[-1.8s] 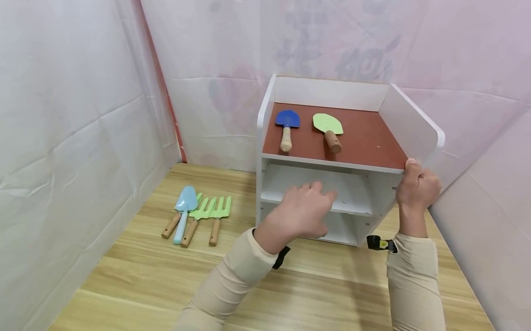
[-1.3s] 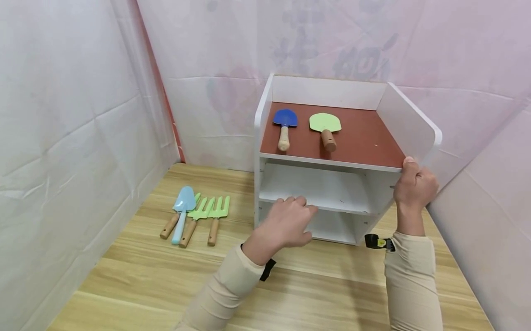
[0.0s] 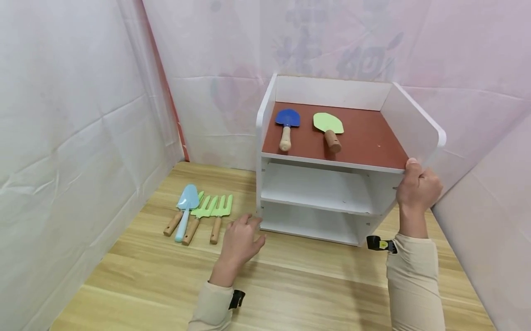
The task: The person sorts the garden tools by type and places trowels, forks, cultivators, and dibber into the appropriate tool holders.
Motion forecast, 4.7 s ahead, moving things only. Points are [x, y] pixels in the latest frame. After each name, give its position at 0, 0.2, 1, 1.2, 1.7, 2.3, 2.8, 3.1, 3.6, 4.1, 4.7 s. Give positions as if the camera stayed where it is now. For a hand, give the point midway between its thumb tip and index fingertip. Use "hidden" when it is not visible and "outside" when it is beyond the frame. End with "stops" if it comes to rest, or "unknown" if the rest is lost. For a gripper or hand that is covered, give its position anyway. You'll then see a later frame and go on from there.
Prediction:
left hand: [268, 231] [256, 231] [223, 234] [216, 233] [202, 228] [190, 222] [185, 225] [184, 227] [181, 231] stops

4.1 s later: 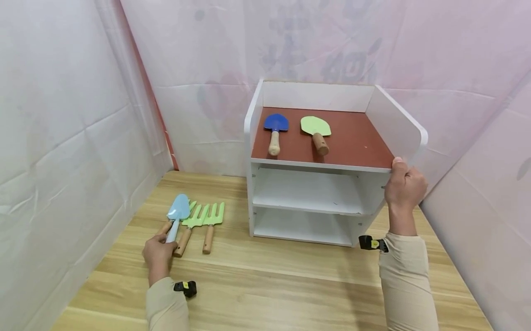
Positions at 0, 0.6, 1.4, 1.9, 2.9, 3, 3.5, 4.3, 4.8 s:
light blue trowel: [177, 219] [177, 218] [174, 218] [173, 220] [173, 214] [173, 214] [180, 209] [184, 206] [188, 205]
left hand: [171, 243] [169, 242] [173, 231] [169, 229] [167, 226] [167, 225] [170, 223] [175, 219] [180, 221]

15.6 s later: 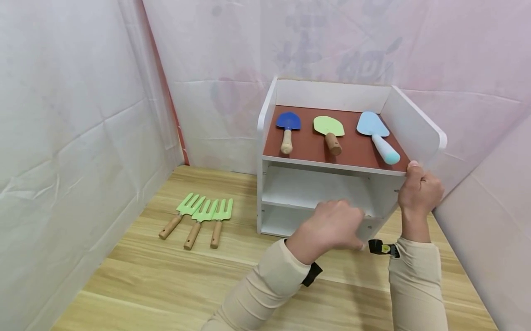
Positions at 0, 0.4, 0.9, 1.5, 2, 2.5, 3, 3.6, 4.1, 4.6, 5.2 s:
left hand: [366, 241] [355, 246] [344, 243] [316, 243] [294, 241] [279, 239] [262, 238] [245, 239] [232, 233] [220, 227] [221, 238]

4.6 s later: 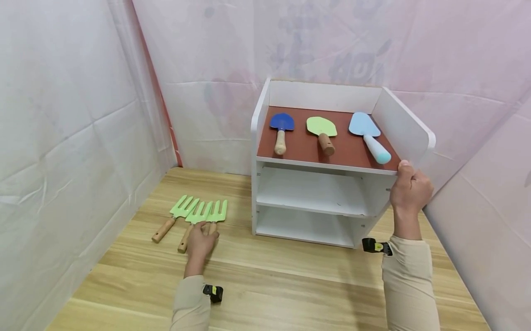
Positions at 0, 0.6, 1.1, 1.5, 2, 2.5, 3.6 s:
green garden fork with wooden handle: [214, 222] [214, 222] [215, 223] [213, 221] [214, 223] [213, 214] [229, 221]
left hand: [214, 229] [216, 239] [218, 236] [214, 231] [214, 229] [215, 226] [227, 239]

